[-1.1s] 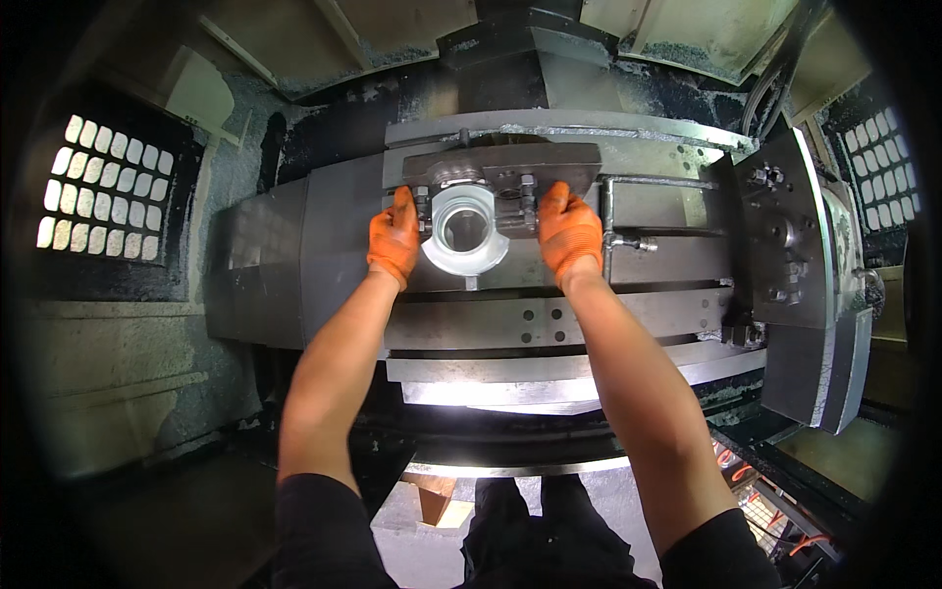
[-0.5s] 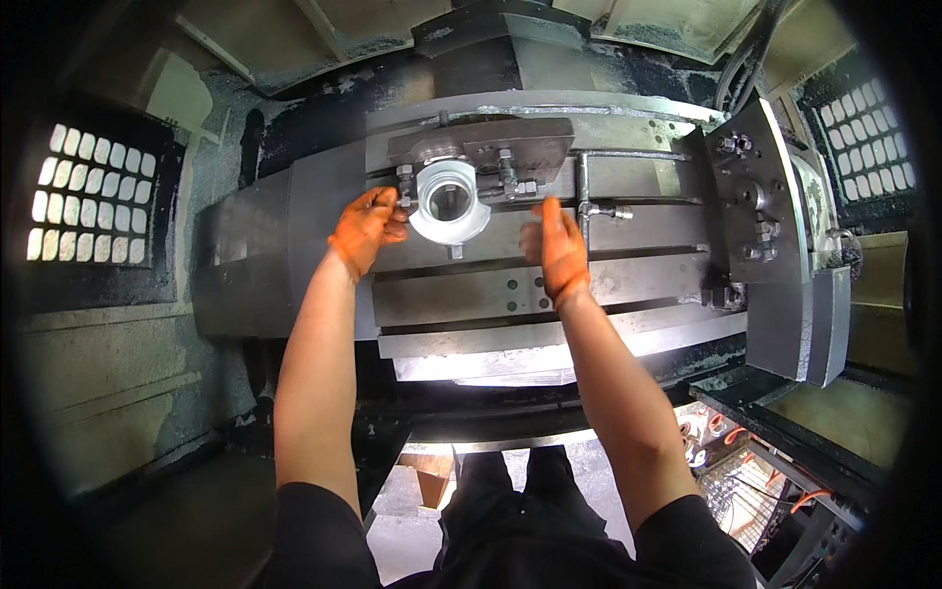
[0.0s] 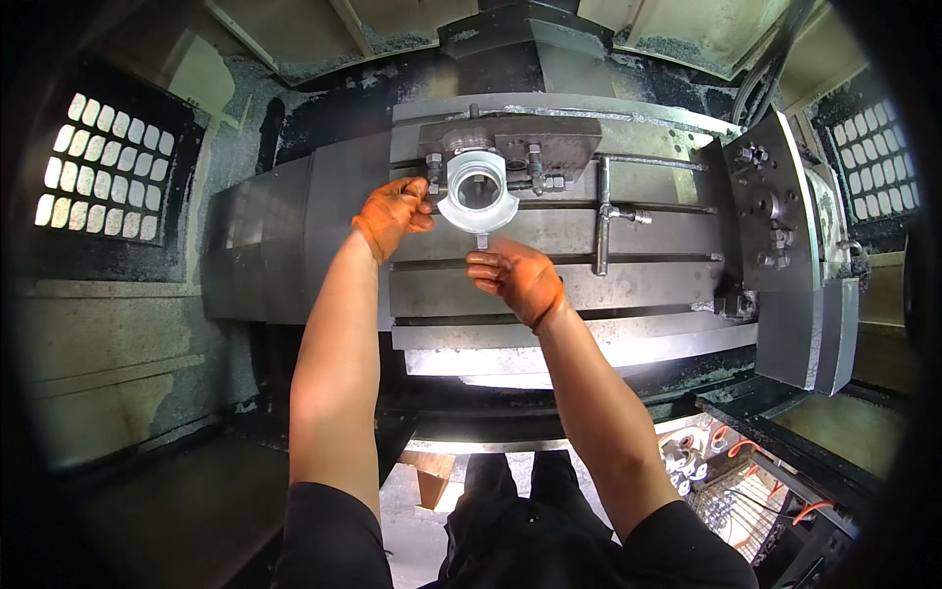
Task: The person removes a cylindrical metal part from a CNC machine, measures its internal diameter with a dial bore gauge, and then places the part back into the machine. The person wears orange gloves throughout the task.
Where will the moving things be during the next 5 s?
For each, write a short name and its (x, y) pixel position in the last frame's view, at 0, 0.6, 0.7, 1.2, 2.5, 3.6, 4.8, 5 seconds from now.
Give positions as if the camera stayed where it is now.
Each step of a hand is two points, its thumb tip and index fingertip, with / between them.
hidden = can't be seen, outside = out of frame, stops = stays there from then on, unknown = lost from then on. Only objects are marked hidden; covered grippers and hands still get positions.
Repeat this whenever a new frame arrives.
T-handle socket wrench: (605, 214) (606, 213) (606, 211) (515, 340) (490, 284) (561, 279) stops
small steel clamping nut: (481, 241) (481, 241) (481, 241) (481, 241) hidden hidden (486, 251) (503, 271)
left hand: (427, 177)/(430, 192) (421, 160)/(431, 196) (419, 158)/(431, 195) (457, 294)/(467, 292) (461, 279)/(456, 245) (483, 232)/(484, 231) (442, 227)/(478, 216) (452, 231)/(488, 223)
right hand: (507, 238)/(483, 247) (596, 230)/(612, 233) (597, 230)/(611, 232) (544, 348)/(539, 330) (467, 308)/(477, 302) (574, 301)/(582, 278) (531, 250)/(508, 234) (497, 266)/(492, 246)

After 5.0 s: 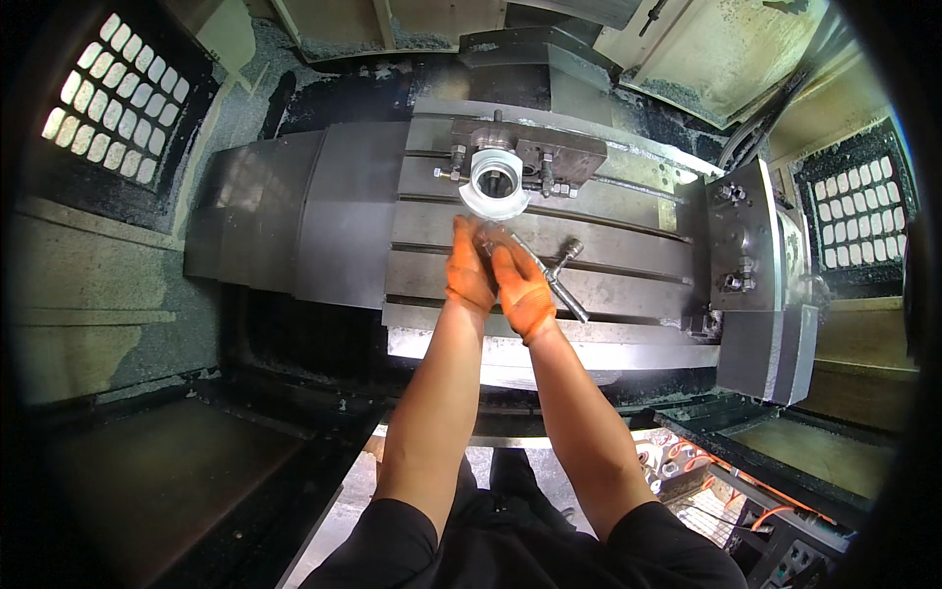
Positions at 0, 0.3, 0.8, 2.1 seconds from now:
small steel clamping nut: (501, 261) (515, 289) (535, 328) hidden
left hand: (460, 219)/(490, 218) (485, 226)/(490, 218) (485, 190)/(488, 197) (446, 154)/(440, 184)
right hand: (497, 254)/(493, 237) (503, 273)/(504, 259) (530, 335)/(529, 329) (525, 236)/(522, 223)

